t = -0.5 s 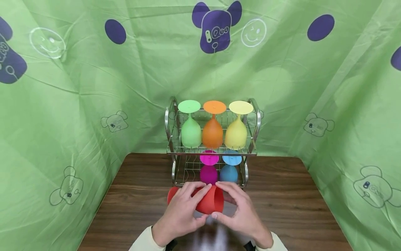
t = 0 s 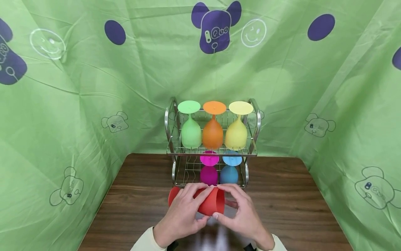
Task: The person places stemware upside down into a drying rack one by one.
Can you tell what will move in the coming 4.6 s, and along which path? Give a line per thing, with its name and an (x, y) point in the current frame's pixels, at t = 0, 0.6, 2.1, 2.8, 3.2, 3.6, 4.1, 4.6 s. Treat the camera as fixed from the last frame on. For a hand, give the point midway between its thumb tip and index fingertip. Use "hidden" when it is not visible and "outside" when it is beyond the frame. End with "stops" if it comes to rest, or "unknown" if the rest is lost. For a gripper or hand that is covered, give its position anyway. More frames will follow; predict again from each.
red plastic wine glass: (201, 199) (204, 195) (198, 193) (186, 181) (179, 173) (182, 173) (185, 171) (188, 170)
left hand: (211, 205) (211, 200) (196, 193) (186, 184) (179, 175) (182, 175) (185, 174) (188, 172)
right hand: (214, 202) (219, 198) (220, 193) (234, 185) (245, 178) stops

